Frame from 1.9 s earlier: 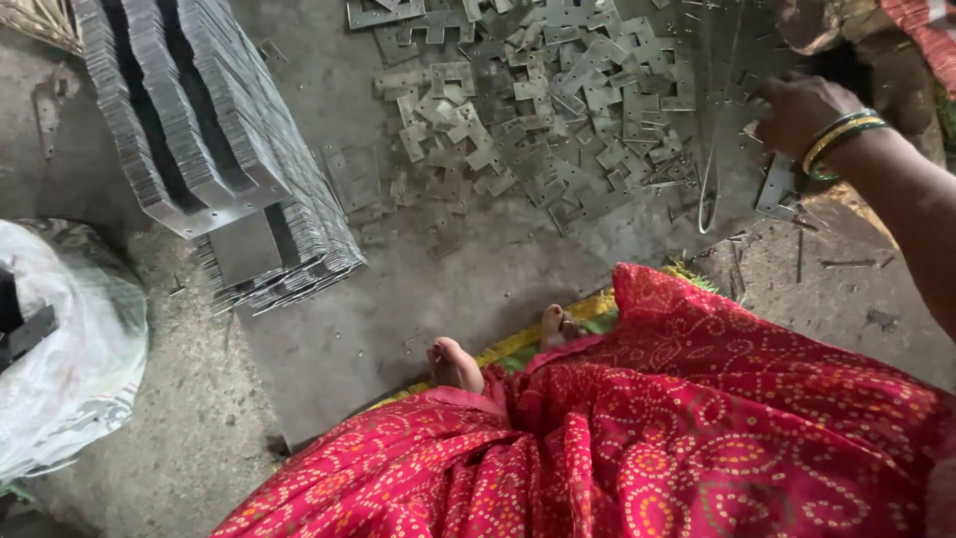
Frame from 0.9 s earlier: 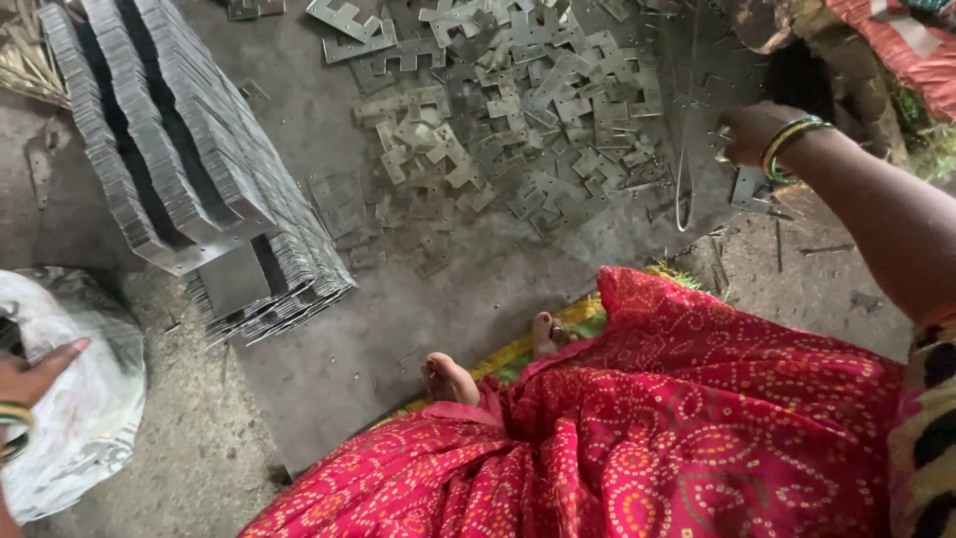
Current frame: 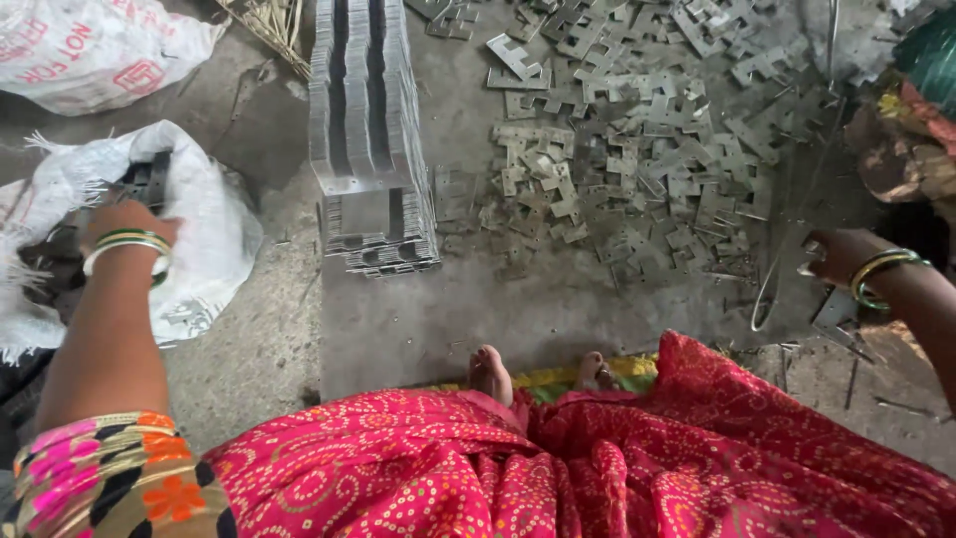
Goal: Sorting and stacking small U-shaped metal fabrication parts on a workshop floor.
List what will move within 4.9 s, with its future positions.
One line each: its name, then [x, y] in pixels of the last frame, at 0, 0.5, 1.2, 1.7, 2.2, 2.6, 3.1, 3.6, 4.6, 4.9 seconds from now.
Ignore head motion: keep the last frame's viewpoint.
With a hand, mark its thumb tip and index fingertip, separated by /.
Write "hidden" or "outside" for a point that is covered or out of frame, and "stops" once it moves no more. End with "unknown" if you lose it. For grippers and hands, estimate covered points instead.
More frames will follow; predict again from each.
long metal tongs: [790, 220] [790, 220] [790, 220] [821, 234] [794, 201] [592, 150] [581, 194] [702, 157] [829, 124] [849, 171]
left hand: [182, 222]/[135, 221] [161, 241]/[132, 241] [219, 232]/[191, 227] [541, 292]/[547, 234] [515, 241]/[461, 214] [514, 242]/[459, 219] [575, 269]/[512, 232] [537, 245]/[481, 233] [585, 254]/[525, 226] [601, 274]/[537, 240]
right hand: [806, 269]/[811, 239] [823, 279]/[821, 252] [826, 258]/[829, 229] [771, 279]/[800, 268] [785, 256]/[800, 252] [588, 212]/[593, 187] [679, 263]/[670, 248] [763, 253]/[765, 236] [811, 208]/[829, 186] [837, 257]/[860, 222]

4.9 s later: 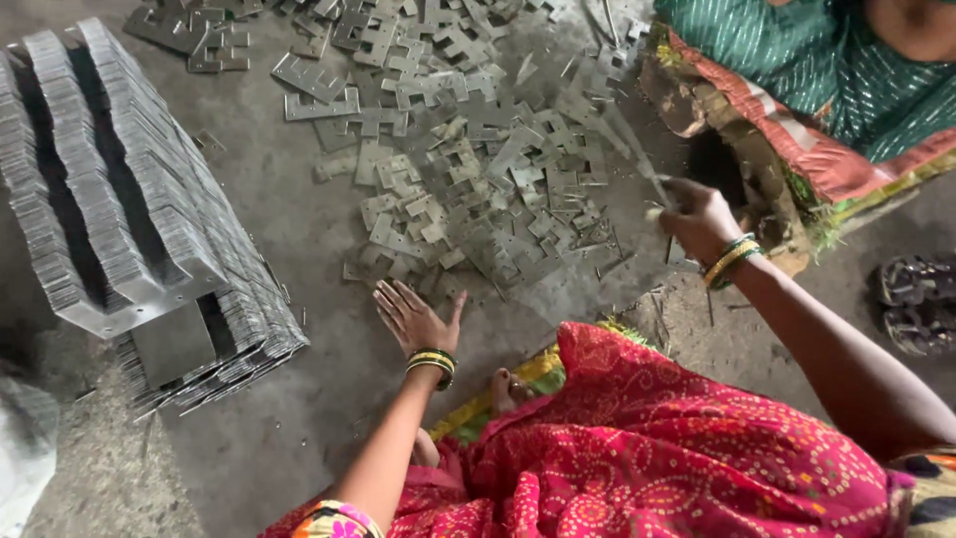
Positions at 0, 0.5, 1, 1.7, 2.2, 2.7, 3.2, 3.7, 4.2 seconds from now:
long metal tongs: [635, 152] [645, 167] [623, 224] [748, 326] [692, 341] [659, 258] stops
bunch of E-shaped metal plates: hidden hidden hidden hidden hidden hidden hidden [465, 267] [444, 265]
left hand: [464, 295]/[389, 281] [471, 305]/[411, 283] [497, 306]/[445, 278] [496, 286]/[456, 263] [487, 285]/[452, 266] [459, 317]/[443, 308] [487, 277]/[491, 272] [455, 282]/[462, 254] [422, 236]/[422, 240]
right hand: [651, 221]/[659, 183] [644, 227]/[657, 203] [628, 316]/[642, 277] [754, 379]/[750, 352] [759, 382]/[767, 349] [710, 334]/[719, 289] [585, 253]/[576, 225] [515, 185]/[489, 176] [510, 234]/[475, 218]

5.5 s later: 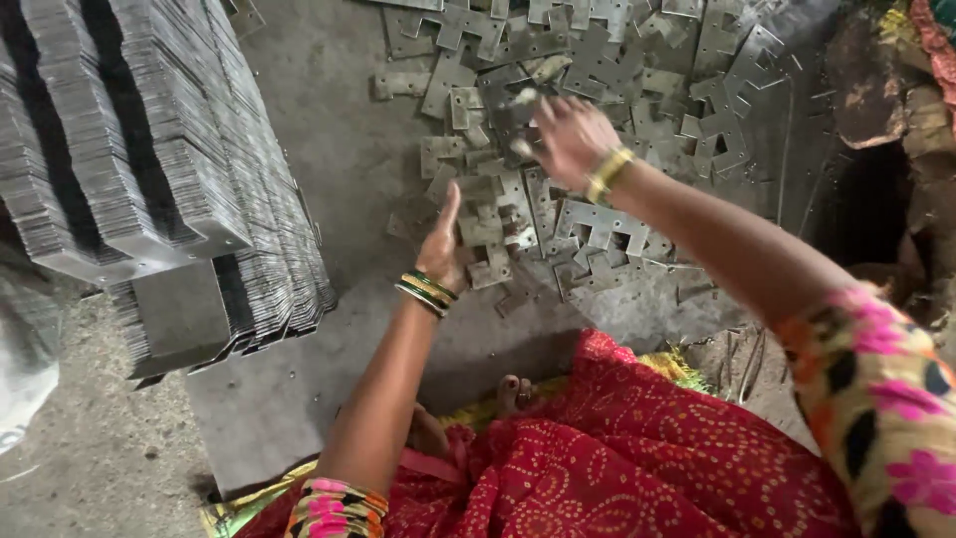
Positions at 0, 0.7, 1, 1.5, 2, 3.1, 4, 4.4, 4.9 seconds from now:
bunch of E-shaped metal plates: [487, 232] [515, 233] [521, 232] [526, 231] [523, 234] [528, 236] [521, 232] [532, 239] [539, 237]
left hand: [446, 183]/[490, 186] [475, 190]/[483, 182] [501, 205]/[526, 199] [471, 194]/[513, 195] [471, 202]/[515, 195] [477, 203]/[479, 202] [467, 204]/[486, 198] [485, 192]/[509, 201] [494, 190]/[555, 204]
right hand: [526, 139]/[522, 101] [583, 225]/[588, 179] [601, 211]/[606, 196] [593, 198]/[639, 153] [620, 174]/[626, 150] [594, 166]/[627, 139] [655, 158]/[674, 135] [640, 161]/[644, 167] [646, 206]/[673, 175]

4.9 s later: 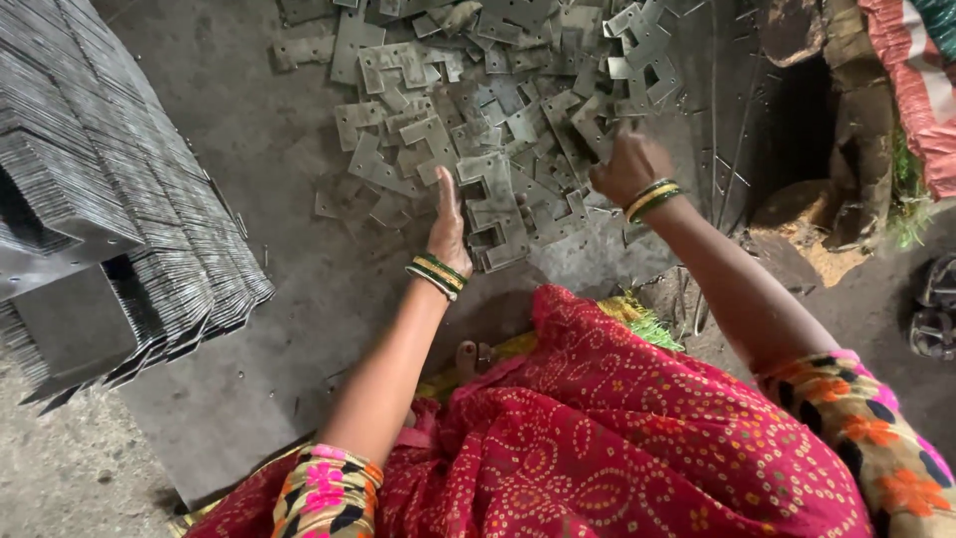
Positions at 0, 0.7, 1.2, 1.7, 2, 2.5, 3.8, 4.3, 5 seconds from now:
bunch of E-shaped metal plates: [491, 212] [489, 211] [515, 195] [509, 205] [509, 212] [499, 223] stops
left hand: [438, 168]/[505, 175] [440, 177]/[484, 178] [459, 174]/[484, 167] [494, 180]/[516, 185] [501, 189]/[500, 186] [444, 171]/[454, 163] [449, 192]/[460, 182] [467, 194]/[501, 201] [483, 209]/[497, 210]
right hand: [600, 167]/[624, 133] [652, 74]/[686, 29] [635, 94]/[646, 88] [622, 146]/[616, 121] [629, 139]/[647, 107] [587, 156]/[605, 123] [633, 99]/[635, 86] [623, 166]/[627, 137] [600, 163]/[606, 114]

